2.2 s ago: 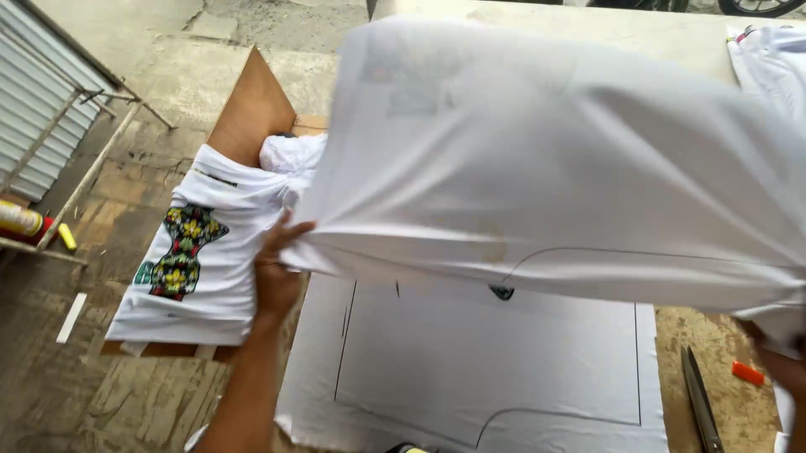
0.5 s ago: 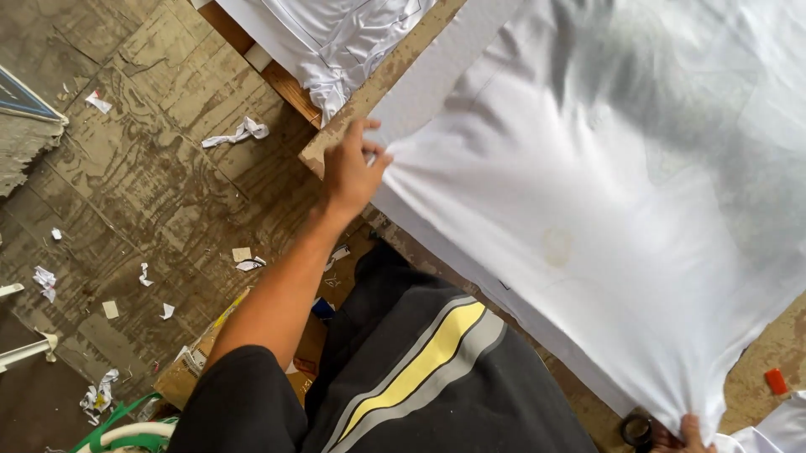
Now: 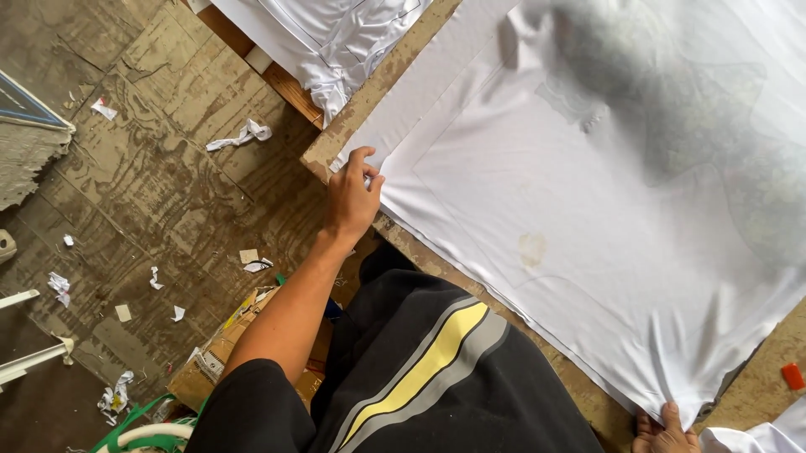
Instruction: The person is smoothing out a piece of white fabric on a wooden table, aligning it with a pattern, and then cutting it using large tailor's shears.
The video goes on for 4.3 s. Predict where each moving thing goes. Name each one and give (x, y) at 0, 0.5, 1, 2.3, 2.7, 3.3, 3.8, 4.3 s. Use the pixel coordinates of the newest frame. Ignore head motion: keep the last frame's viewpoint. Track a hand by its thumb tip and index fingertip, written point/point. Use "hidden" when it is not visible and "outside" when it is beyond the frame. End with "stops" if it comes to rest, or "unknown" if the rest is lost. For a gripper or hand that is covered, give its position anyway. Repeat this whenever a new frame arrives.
large white fabric sheet with floral print: (617, 164) (590, 208) (604, 217) (624, 166) (649, 141) (690, 89) (660, 121) (691, 91)
left hand: (380, 179)/(373, 151) (380, 179)/(379, 159) (376, 176)/(375, 158) (371, 209)/(373, 168) outside outside outside outside
right hand: (672, 396)/(680, 414) (678, 399)/(684, 413) (723, 406)/(735, 424) (584, 365)/(614, 371) outside outside outside outside

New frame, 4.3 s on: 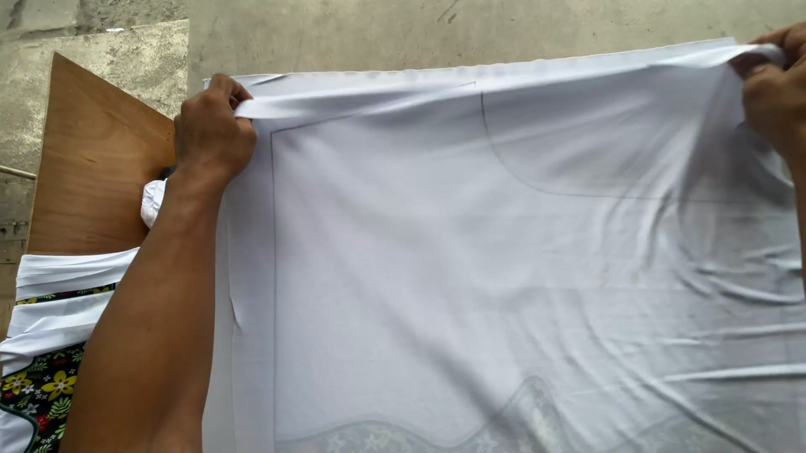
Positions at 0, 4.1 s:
large white fabric sheet with floral print: (510, 277) (582, 438)
left hand: (229, 122)/(244, 103) outside
right hand: (752, 59)/(751, 46) outside

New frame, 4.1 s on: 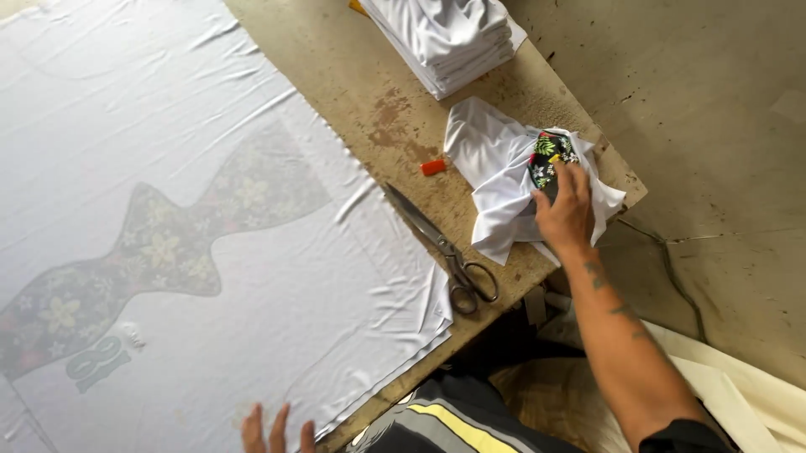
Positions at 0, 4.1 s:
cut white shirt panel with floral print: (542, 176) outside
left hand: (307, 422)/(286, 409) outside
right hand: (536, 192)/(555, 162) (227, 52)/(231, 66)

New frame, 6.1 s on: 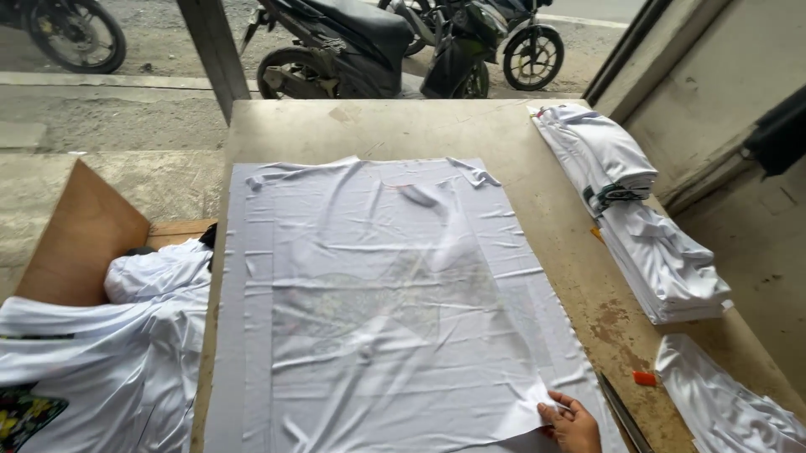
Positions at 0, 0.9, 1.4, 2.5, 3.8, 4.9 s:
cut white shirt panel with floral print: (403, 321) (418, 323) (414, 340) (397, 356) (423, 397) (419, 381)
left hand: (311, 429)/(300, 429) outside outside outside outside outside
right hand: (539, 404)/(549, 395) (576, 419)/(589, 411) (579, 452)/(592, 444) outside (551, 435)/(563, 421) (555, 445)/(569, 439)

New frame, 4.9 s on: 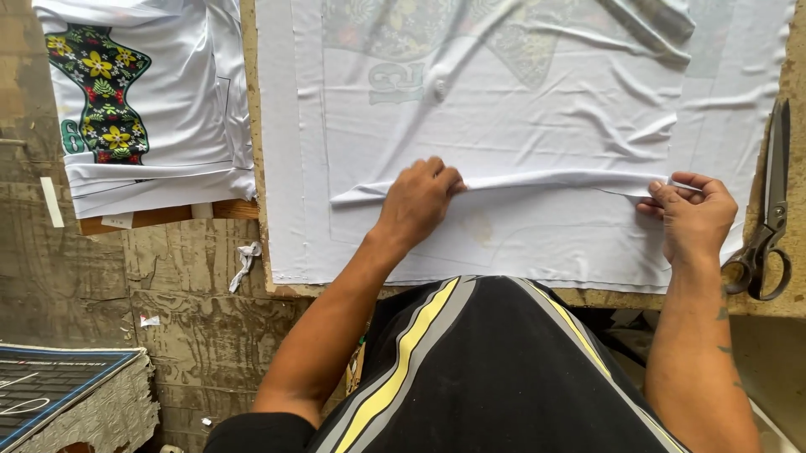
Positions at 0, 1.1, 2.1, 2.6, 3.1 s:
cut white shirt panel with floral print: (504, 88) (493, 110) (497, 41) outside outside
left hand: (463, 184)/(452, 185) (332, 201)/(327, 207) (294, 29)/(282, 18) outside outside
right hand: (652, 182)/(674, 179) (656, 206)/(682, 200) outside unknown

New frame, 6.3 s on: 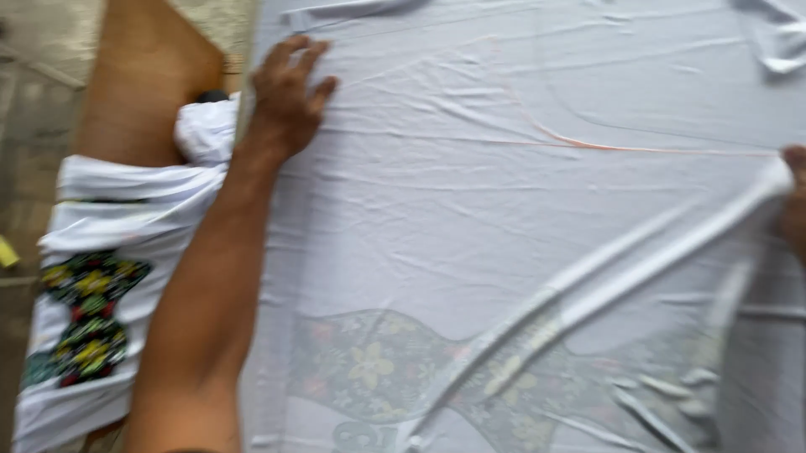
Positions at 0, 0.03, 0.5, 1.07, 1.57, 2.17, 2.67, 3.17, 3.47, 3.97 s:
cut white shirt panel with floral print: (516, 277) (505, 282) (483, 286) (520, 294) (517, 303) (502, 326) (490, 392) (495, 441) (493, 417) (509, 370)
left hand: (329, 82)/(325, 44) (331, 78)/(327, 41) (385, 142)/(367, 86) (393, 141)/(368, 85) (392, 142)/(370, 85) (410, 183)/(398, 124) outside outside outside outside
right hand: outside outside outside (732, 413)/(770, 418) (771, 347)/outside outside outside outside (656, 401)/(716, 352) (703, 229)/(779, 183)

